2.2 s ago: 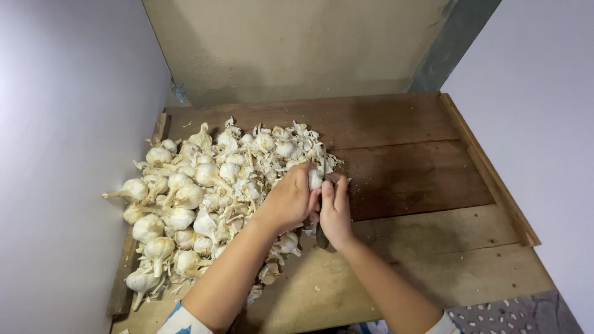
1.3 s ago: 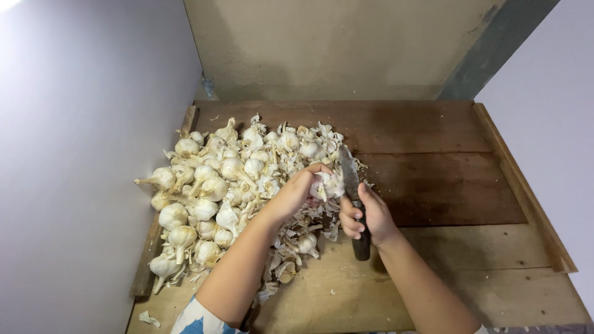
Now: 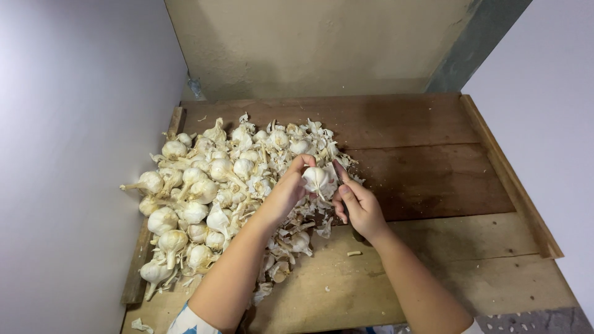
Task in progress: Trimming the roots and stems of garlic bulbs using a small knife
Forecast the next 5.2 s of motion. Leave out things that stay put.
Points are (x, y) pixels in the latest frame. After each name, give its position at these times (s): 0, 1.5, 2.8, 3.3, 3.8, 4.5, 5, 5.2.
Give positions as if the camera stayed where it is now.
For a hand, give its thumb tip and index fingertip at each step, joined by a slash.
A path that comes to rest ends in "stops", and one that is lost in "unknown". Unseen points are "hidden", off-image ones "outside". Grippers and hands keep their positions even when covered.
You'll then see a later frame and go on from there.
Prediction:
small dark-handled knife: (343, 193) (336, 198) (332, 190) (331, 190) (331, 193) (331, 194) (336, 206) (335, 196)
left hand: (307, 183)/(316, 168) (302, 170)/(318, 161) (325, 178)/(319, 150) (330, 181)/(316, 147) (307, 165)/(330, 159) (318, 180)/(314, 160) (326, 185)/(312, 160) (327, 186)/(315, 160)
right hand: (344, 187)/(336, 166) (336, 199)/(323, 178) (336, 198)/(331, 171) (332, 194)/(330, 171) (335, 198)/(329, 171) (335, 200)/(324, 173) (334, 192)/(326, 167) (338, 194)/(329, 167)

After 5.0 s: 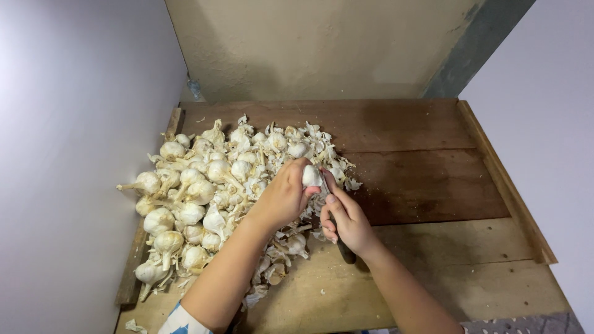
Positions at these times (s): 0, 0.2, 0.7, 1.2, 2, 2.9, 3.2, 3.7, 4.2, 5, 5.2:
small dark-handled knife: (332, 210) (332, 200) (339, 201) (333, 195) (335, 197) (340, 250) (346, 247) (347, 238) (363, 238) (328, 206) (324, 206)
white garlic bulb: (312, 177) (313, 178) (319, 187) (315, 183) (314, 183) (326, 223) (329, 234) (330, 230) (329, 244) (315, 194) (311, 194)
left hand: (323, 189)/(309, 164) (324, 190)/(313, 164) (323, 195)/(330, 177) (325, 199)/(317, 175) (320, 196)/(323, 178) (330, 240)/(315, 227) (335, 239)/(326, 229) (335, 234)/(332, 229) (318, 257)/(323, 236) (325, 212)/(317, 182) (320, 210)/(320, 181)
right hand: (331, 196)/(323, 171) (334, 199)/(326, 171) (335, 207)/(327, 170) (337, 199)/(324, 174) (336, 202)/(332, 175) (343, 267)/(349, 247) (343, 267)/(358, 270) (360, 262)/(367, 266) (364, 244)/(370, 256) (333, 209)/(323, 185) (331, 211)/(321, 188)

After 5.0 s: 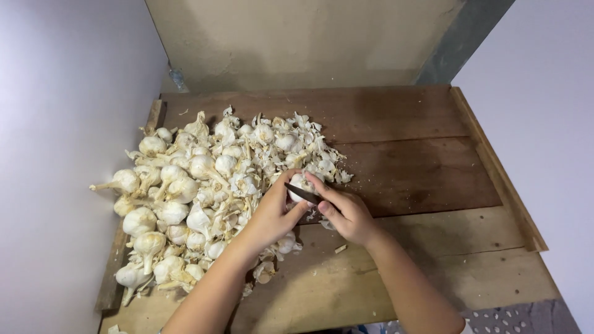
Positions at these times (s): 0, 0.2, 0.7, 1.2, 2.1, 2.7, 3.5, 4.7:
small dark-handled knife: (316, 199) (311, 200) (304, 205) (303, 201) (325, 199) (308, 217) (307, 215) (334, 194)
white garlic bulb: (302, 187) (298, 188) (297, 193) (297, 196) (296, 202) (291, 202) stops
left hand: (312, 206)/(304, 175) (307, 204)/(306, 174) (307, 213)/(307, 191) (303, 204)/(306, 183) (316, 222)/(315, 191) (313, 226)/(307, 202) (309, 221)/(301, 205) (315, 230)/(312, 203)
right hand: (320, 203)/(310, 178) (319, 206)/(308, 181) (309, 211)/(300, 183) (307, 208)/(301, 182) (327, 196)/(318, 220) (313, 221)/(301, 198) (313, 218)/(300, 193) (340, 175)/(329, 217)

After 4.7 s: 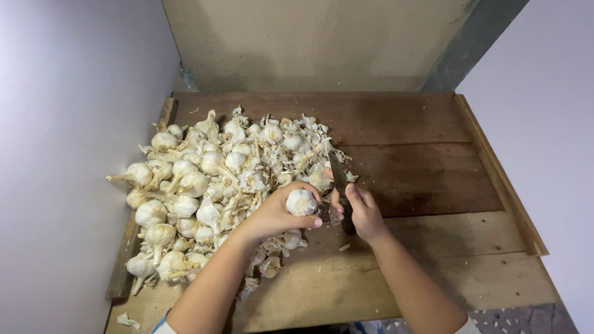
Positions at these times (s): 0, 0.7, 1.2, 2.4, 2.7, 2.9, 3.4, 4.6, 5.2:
small dark-handled knife: (343, 192) (320, 202) (316, 194) (321, 197) (317, 208) (317, 201) (319, 203) (332, 198) (342, 181)
white garlic bulb: (301, 202) (304, 191) (306, 191) (301, 186) (306, 192) (307, 193) (307, 192) (304, 187) (310, 193)
left hand: (323, 227)/(320, 201) (314, 214)/(314, 181) (317, 204)/(312, 177) (311, 205)/(303, 176) (312, 211)/(312, 176) (319, 210)/(316, 182) (316, 210)/(312, 179) (314, 204)/(301, 176) (319, 213)/(309, 178)
right hand: (348, 174)/(337, 214) (328, 207)/(314, 188) (320, 203)/(312, 187) (329, 203)/(319, 185) (320, 214)/(313, 186) (323, 208)/(315, 185) (325, 206)/(315, 188) (335, 204)/(331, 171) (346, 187)/(341, 171)

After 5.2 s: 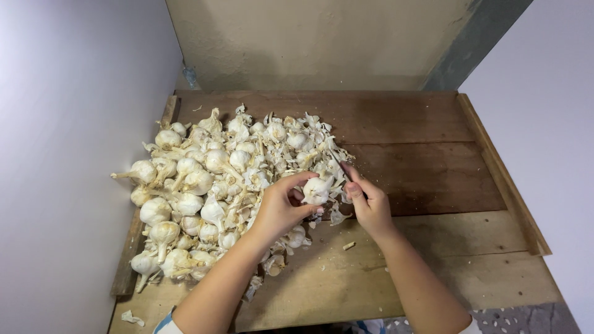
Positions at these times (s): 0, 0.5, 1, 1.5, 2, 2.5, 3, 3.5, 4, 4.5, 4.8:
small dark-handled knife: (347, 179) (349, 182) (321, 195) (357, 167) (327, 202) (319, 192) (337, 196) (322, 209) (324, 205) (336, 203) (326, 205)
white garlic bulb: (316, 191) (309, 184) (308, 184) (310, 192) (309, 190) (308, 191) (310, 194) (310, 191) (309, 192) (301, 181) (309, 188)
left hand: (324, 211)/(315, 176) (312, 202)/(311, 168) (320, 200)/(313, 167) (322, 208)/(313, 185) (322, 209)/(316, 179) (323, 209)/(313, 202) (323, 217)/(309, 186) (318, 212)/(313, 178) (320, 220)/(315, 180) (314, 203)/(301, 169) (320, 218)/(309, 179)
right hand: (351, 185)/(346, 169) (352, 191)/(343, 173) (330, 204)/(317, 187) (360, 178)/(359, 159) (329, 207)/(319, 184) (328, 201)/(317, 182) (339, 201)/(335, 171) (324, 217)/(315, 197) (328, 214)/(318, 195) (336, 209)/(324, 187) (330, 212)/(318, 195)

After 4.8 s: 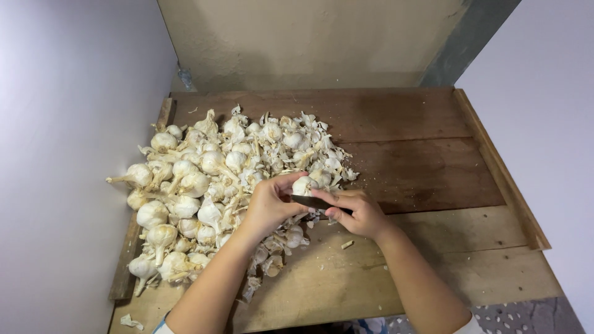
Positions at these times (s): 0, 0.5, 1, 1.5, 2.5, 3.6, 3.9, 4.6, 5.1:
small dark-handled knife: (322, 204) (342, 186) (321, 198) (356, 175) (336, 179) (339, 203) (335, 208) (341, 211) hidden
white garlic bulb: (304, 188) (309, 192) (306, 189) (304, 187) (310, 192) (316, 195) (317, 200) (332, 193) (315, 203)
left hand: (316, 218)/(305, 178) (320, 216)/(311, 179) (317, 213)/(304, 177) (318, 211)/(301, 175) (322, 216)/(311, 177) (318, 208)/(320, 182) (318, 214)/(319, 191) (295, 198)/(321, 172) (314, 197)/(321, 185)
right hand: (327, 211)/(314, 194) (346, 193)/(335, 175) (323, 203)/(311, 186) (356, 182)/(346, 166) (342, 188)/(333, 169) (322, 204)/(320, 183) (320, 211)/(320, 190) (343, 194)/(330, 181) (318, 205)/(318, 199)

